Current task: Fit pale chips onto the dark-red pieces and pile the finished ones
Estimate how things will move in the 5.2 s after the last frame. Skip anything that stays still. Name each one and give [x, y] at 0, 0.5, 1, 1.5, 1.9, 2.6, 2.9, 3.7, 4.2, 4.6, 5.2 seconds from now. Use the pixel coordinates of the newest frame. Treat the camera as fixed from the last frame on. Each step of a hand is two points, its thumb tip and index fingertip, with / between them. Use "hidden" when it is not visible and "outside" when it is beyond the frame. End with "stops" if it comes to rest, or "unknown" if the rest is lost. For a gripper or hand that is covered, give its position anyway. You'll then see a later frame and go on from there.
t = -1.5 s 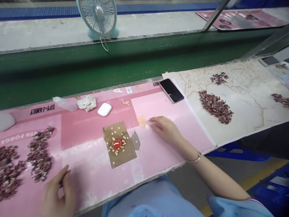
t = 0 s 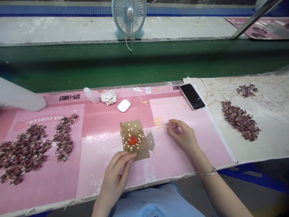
dark-red piece: hidden hidden hidden [129, 165] [124, 163] [123, 162] [120, 163] [122, 165] [123, 166] [159, 133] [214, 124]
pale chip: hidden hidden hidden hidden [133, 160] [137, 140] [136, 141] [125, 164] hidden hidden hidden
left hand: [128, 161]/[136, 157] [129, 161]/[136, 157] [134, 160]/[139, 160] [138, 162]/[136, 168] [134, 161]/[133, 167] [124, 162]/[128, 150] [121, 163]/[121, 162] [122, 165]/[115, 168] [121, 166]/[118, 172] [104, 152]/[99, 145] [88, 153]/[87, 143]
right hand: [170, 127]/[168, 122] [172, 126]/[170, 121] [164, 130]/[160, 129] [140, 160]/[133, 164] [137, 161]/[130, 162] [141, 142]/[136, 142] [139, 142]/[136, 143] [126, 163]/[123, 166] [127, 166]/[120, 155] [160, 139]/[160, 131] [203, 122]/[202, 116]

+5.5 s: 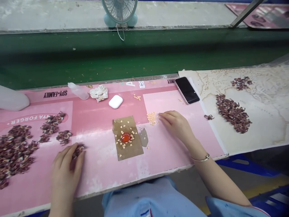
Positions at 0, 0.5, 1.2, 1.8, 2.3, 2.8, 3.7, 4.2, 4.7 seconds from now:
dark-red piece: hidden hidden [74, 162] [110, 164] [106, 161] [104, 159] [110, 160] [111, 162] [144, 141]
pale chip: hidden hidden [145, 126] [115, 163] [117, 169] [129, 137] [120, 156] [115, 158] hidden
small bunch of dark-red pieces: [79, 150] [76, 152] [71, 154] stops
left hand: [82, 153]/[79, 144] [79, 158]/[78, 153] [77, 164]/[78, 157] [112, 161]/[116, 162] [117, 162]/[120, 167] [109, 159]/[107, 154] [112, 161]/[112, 161] [115, 163]/[115, 165] [105, 156]/[107, 149]
right hand: [160, 118]/[157, 116] [158, 118]/[156, 118] [148, 126]/[144, 126] [120, 163]/[113, 164] [122, 164]/[113, 165] [133, 137]/[127, 139] [124, 152]/[116, 155] [120, 158]/[113, 159] [149, 139]/[144, 136]

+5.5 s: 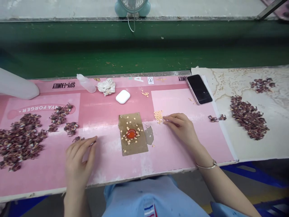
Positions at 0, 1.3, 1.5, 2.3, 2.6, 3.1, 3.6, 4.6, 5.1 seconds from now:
dark-red piece: [93, 143] [106, 151] [106, 153] [112, 149] [116, 150] [125, 156] [131, 159] [201, 123] [201, 123]
dark-red piece: hidden hidden hidden hidden hidden hidden hidden [81, 131] [84, 145]
pale chip: hidden hidden hidden [135, 134] [133, 140] [122, 155] hidden hidden hidden
left hand: [94, 145]/[97, 139] [107, 153]/[110, 145] [107, 152]/[112, 147] [112, 152]/[113, 145] [112, 152]/[115, 141] [120, 156]/[123, 143] [127, 161]/[132, 163] [82, 131]/[84, 130] [86, 147]/[86, 143]
right hand: [165, 121]/[162, 120] [162, 122]/[160, 125] [162, 123]/[159, 126] [139, 133]/[134, 137] [135, 140]/[132, 144] [127, 153]/[119, 158] [127, 162]/[121, 149] [168, 122]/[164, 121] [163, 117]/[160, 119]

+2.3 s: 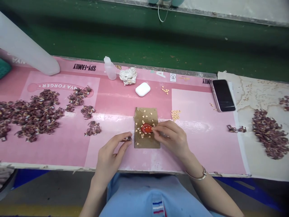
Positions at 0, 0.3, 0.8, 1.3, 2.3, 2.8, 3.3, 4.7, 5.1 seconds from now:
dark-red piece: [127, 139] [132, 140] [140, 148] [148, 152] [224, 129] stops
dark-red piece: hidden hidden hidden hidden [102, 115] [104, 129] [153, 144] hidden [135, 141]
pale chip: [152, 128] [153, 134] [144, 145] hidden hidden hidden hidden hidden hidden
left hand: [128, 141]/[129, 135] [131, 141]/[134, 131] [141, 146]/[141, 134] [147, 152]/[154, 156] [100, 115]/[101, 114] [102, 131]/[103, 128] [138, 144]/[144, 146] [135, 145]/[138, 149] [131, 143]/[136, 139]
right hand: [156, 128]/[151, 130] [155, 134]/[152, 137] [148, 144]/[142, 148] [150, 153]/[142, 140] [185, 123]/[180, 121] [180, 117]/[176, 118] [158, 140]/[154, 143] [155, 135]/[152, 135] [154, 130]/[150, 130]

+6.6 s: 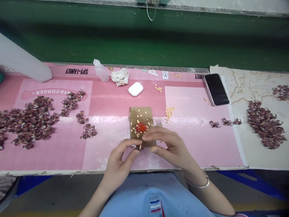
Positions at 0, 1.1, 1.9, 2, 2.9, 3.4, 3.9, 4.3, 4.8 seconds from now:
dark-red piece: [138, 146] [214, 120] stops
dark-red piece: hidden hidden [101, 132] [103, 132] [136, 149] [133, 150] [127, 144] [126, 141] [130, 142]
pale chip: hidden hidden hidden hidden [145, 149] [149, 138] [146, 127] stops
left hand: [139, 149]/[142, 143] [109, 133]/[112, 125] [104, 133]/[106, 128] [105, 135]/[107, 129] [144, 146]/[143, 152] [143, 156]/[143, 142] [129, 144]/[132, 135] [125, 142]/[125, 132] [130, 141]/[132, 129]
right hand: [147, 152]/[140, 144] [208, 121]/[208, 117] [177, 115]/[173, 119] [178, 118]/[174, 121] [149, 150]/[145, 150] [152, 138]/[147, 138] [150, 129]/[144, 128] stops

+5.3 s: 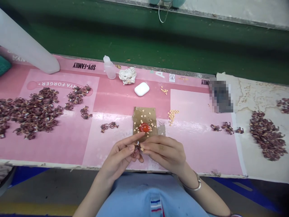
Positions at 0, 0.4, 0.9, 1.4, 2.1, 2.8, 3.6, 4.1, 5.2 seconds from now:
dark-red piece: [137, 150] [136, 151] [143, 147] [195, 124] hidden hidden hidden hidden hidden
dark-red piece: hidden hidden hidden hidden hidden [110, 128] [105, 129] [109, 127] [142, 147]
small heap of pale chips: [173, 115] [173, 115] [173, 115] [173, 115] [173, 115] [171, 114] [176, 122] [179, 127] [179, 127]
left hand: [137, 145]/[142, 134] [137, 146]/[144, 138] [139, 147]/[143, 145] [116, 131]/[118, 118] [109, 130]/[108, 123] [110, 129]/[109, 128] [106, 131]/[104, 128] [113, 127]/[102, 131] [144, 146]/[148, 150]
right hand: [146, 149]/[138, 149] [145, 150]/[137, 149] [148, 150]/[141, 137] [193, 129]/[193, 122] [238, 125]/[232, 121] [178, 115]/[169, 111] [167, 123]/[161, 118] [189, 138]/[188, 132] [152, 144]/[152, 147]

